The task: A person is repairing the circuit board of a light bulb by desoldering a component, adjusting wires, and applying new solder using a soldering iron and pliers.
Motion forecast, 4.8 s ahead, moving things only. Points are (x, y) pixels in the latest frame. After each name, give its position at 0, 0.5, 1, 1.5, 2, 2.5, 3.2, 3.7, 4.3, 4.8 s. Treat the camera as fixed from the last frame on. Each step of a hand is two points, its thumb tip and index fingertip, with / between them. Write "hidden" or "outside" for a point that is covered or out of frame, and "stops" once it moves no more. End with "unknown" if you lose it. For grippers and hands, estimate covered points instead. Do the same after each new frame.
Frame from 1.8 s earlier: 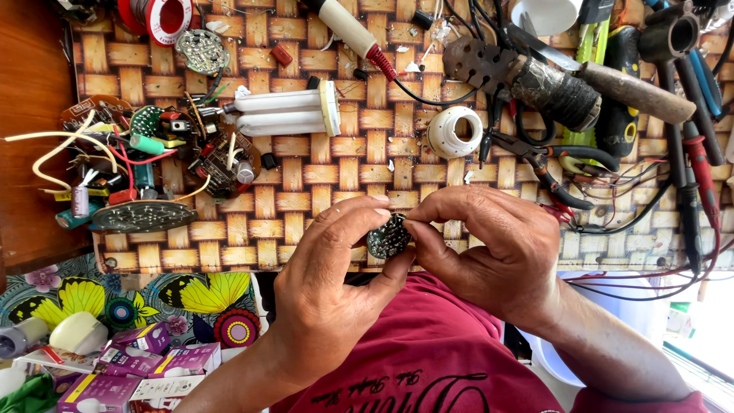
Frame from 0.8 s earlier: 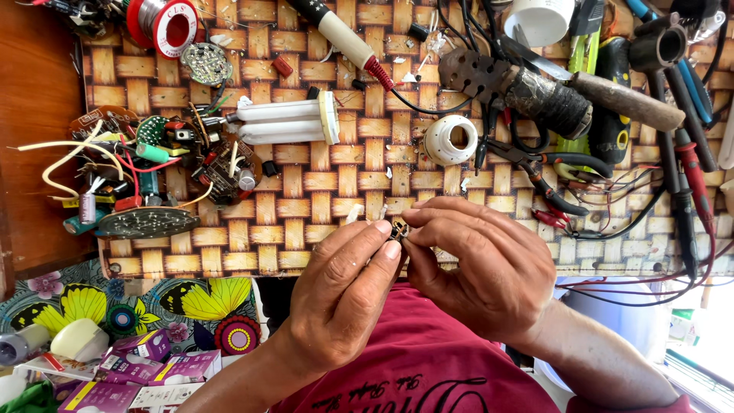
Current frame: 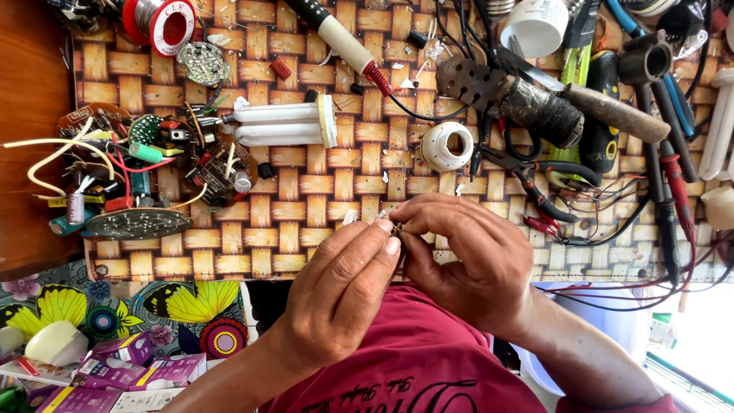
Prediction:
small round green circuit board: (395, 231) (392, 230) (383, 226) (387, 231) (397, 233) (384, 231) (380, 223) (384, 226) (380, 233) (380, 234)
black-handled needle-nose pliers: (524, 172) (524, 172) (524, 172) (524, 172) (524, 172) (524, 172) (540, 174) (568, 212) (458, 226) (441, 225)
left hand: (395, 261)/(392, 244) (394, 254)/(391, 239) (385, 268)/(392, 244) (395, 254)/(387, 243) (399, 258)/(393, 246) (400, 243)/(383, 210) (395, 245)/(401, 201) (394, 252)/(404, 200) (414, 257)/(384, 205) (416, 258)/(380, 207)
right hand: (402, 227)/(408, 231) (411, 226)/(414, 228) (405, 226)/(409, 237) (405, 243)/(412, 232) (407, 242)/(413, 234) (510, 176)/(510, 176) (534, 181)/(548, 178) (556, 217)/(585, 213) (457, 237)/(457, 202) (446, 233)/(439, 198)

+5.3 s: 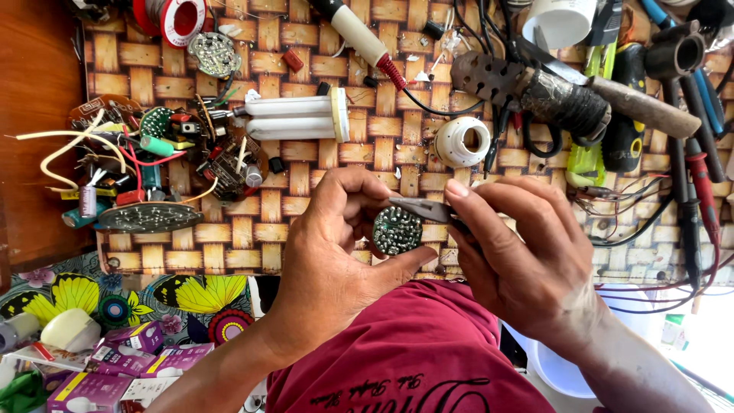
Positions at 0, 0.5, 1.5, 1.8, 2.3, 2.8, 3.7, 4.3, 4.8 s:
small round green circuit board: (397, 229) (399, 232) (397, 234) (387, 225) (383, 227) (379, 231) (385, 239) (387, 238) (367, 235)
black-handled needle-nose pliers: (456, 218) (446, 218) (487, 219) (487, 243) (461, 259) (458, 263) (454, 268) (455, 272) (472, 258)
left hand: (434, 255)/(383, 194) (434, 262)/(389, 196) (423, 269)/(389, 205) (405, 256)/(393, 204) (388, 248)/(387, 207) (386, 250)/(388, 221) (388, 257)/(386, 238) (390, 262)/(385, 247) (380, 260)/(371, 222)
right hand: (457, 228)/(456, 189) (449, 226)/(444, 189) (480, 228)/(500, 207) (475, 250)/(501, 250) (451, 275)/(455, 270) (451, 285)/(456, 275) (452, 288)/(454, 275) (449, 285)/(455, 282) (461, 274)/(463, 271)

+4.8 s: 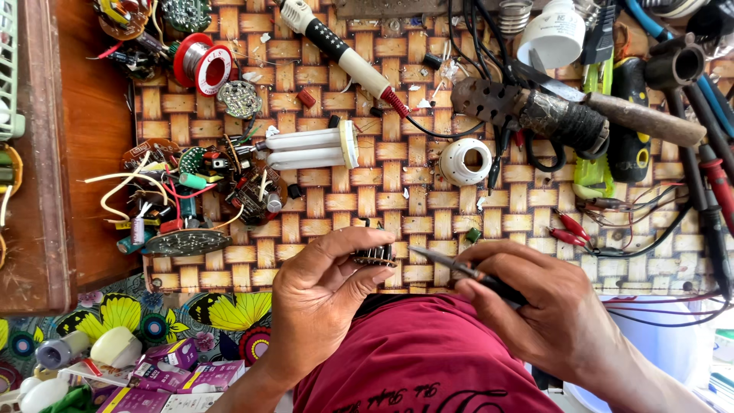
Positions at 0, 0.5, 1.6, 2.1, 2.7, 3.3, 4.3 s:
small round green circuit board: (374, 254) (354, 254) (216, 222) (156, 225) (120, 233) (123, 233) (71, 215)
black-handled needle-nose pliers: (475, 273) (453, 219) (415, 237) stops
red spool of solder wire: (203, 64) (203, 64) (203, 64) (203, 64) (164, 61) (184, 130) (41, 139)
left hand: (387, 277)/(377, 242) (372, 269)/(354, 238) (217, 235)/(207, 183) (158, 239)/(142, 189) (120, 248)/(104, 197) (122, 249)/(109, 198) (75, 232)/(48, 188)
right hand: (464, 289)/(468, 286) (447, 242)/(466, 225) (433, 172)/(437, 142) (348, 146)/(353, 121) (165, 61)/(137, 34) (191, 111)/(201, 102) (79, 170)/(43, 125)

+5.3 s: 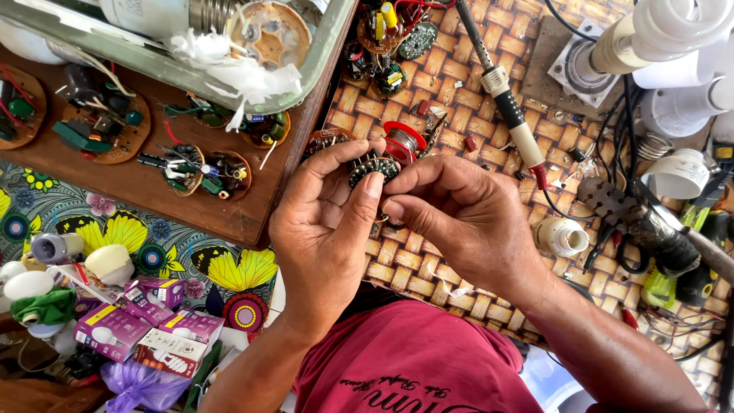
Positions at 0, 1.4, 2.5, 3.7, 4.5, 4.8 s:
small round green circuit board: (374, 172) (381, 173) (385, 172) (389, 190) (393, 176) (392, 168)
white and black soldering iron: (505, 101) (505, 101) (505, 101) (505, 101) (513, 99) (575, 149)
left hand: (372, 182)/(361, 150) (381, 182)/(371, 149) (387, 186)/(376, 155) (397, 193)/(384, 165) (401, 180)/(391, 150) (404, 174)/(393, 141)
right hand: (389, 210)/(391, 197) (400, 198)/(408, 189) (398, 202)/(400, 200) (418, 194)/(416, 180) (503, 116)/(518, 103) (569, 174)/(587, 135)

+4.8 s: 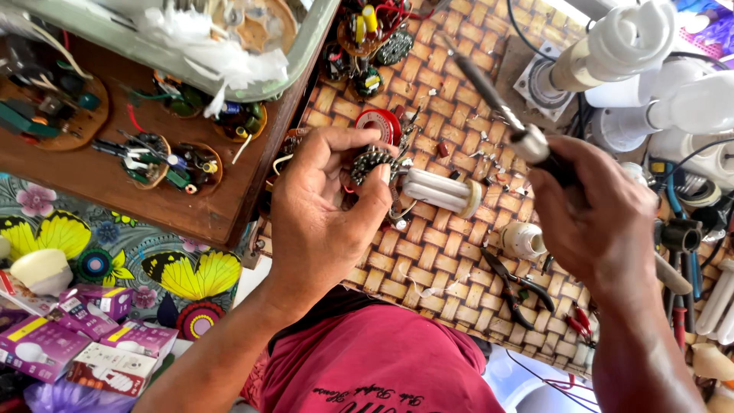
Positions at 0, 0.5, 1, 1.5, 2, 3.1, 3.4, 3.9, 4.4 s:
white and black soldering iron: (541, 156) (535, 215) (525, 217) stops
right hand: (535, 179)/(551, 144) (520, 222)/(542, 205) (511, 222)/(530, 212) (514, 223)/(530, 213) (512, 223)/(526, 213) (511, 224)/(523, 213) (511, 224)/(527, 207) stops

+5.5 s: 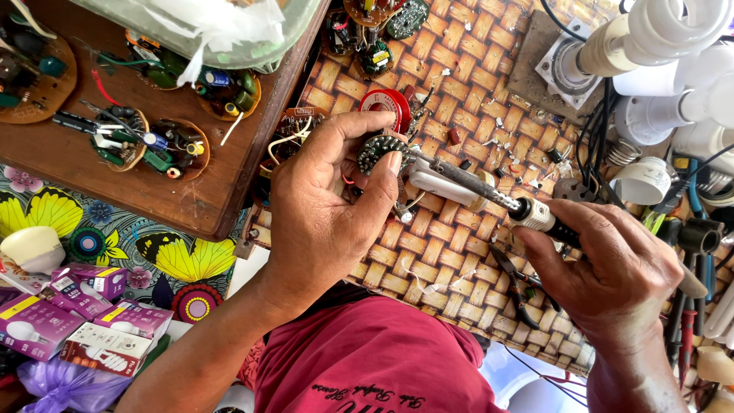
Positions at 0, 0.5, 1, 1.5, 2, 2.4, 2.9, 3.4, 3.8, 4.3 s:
small round green circuit board: (382, 154) (384, 153) (383, 154) (384, 153) (387, 153) (391, 152) (391, 152) (393, 157) (433, 173) (434, 172)
white and black soldering iron: (547, 221) (547, 223) (547, 222) (546, 224) (546, 224) (545, 226) (544, 225) (552, 226) (497, 208) (474, 196)
left hand: (392, 159)/(388, 120) (393, 157)/(388, 120) (393, 159)/(390, 120) (392, 162)/(391, 119) (394, 158)/(390, 119) (396, 160)/(391, 122) (397, 160)/(391, 122) (398, 163)/(394, 122) (437, 182)/(424, 146) (439, 189)/(419, 154)
right hand: (518, 222)/(552, 207) (515, 224)/(550, 212) (511, 226)/(552, 213) (507, 226)/(550, 212) (507, 226)/(548, 205) (506, 227)/(553, 214) (507, 229)/(552, 214) (521, 237)/(555, 213) (449, 224)/(465, 204) (438, 205)/(447, 186)

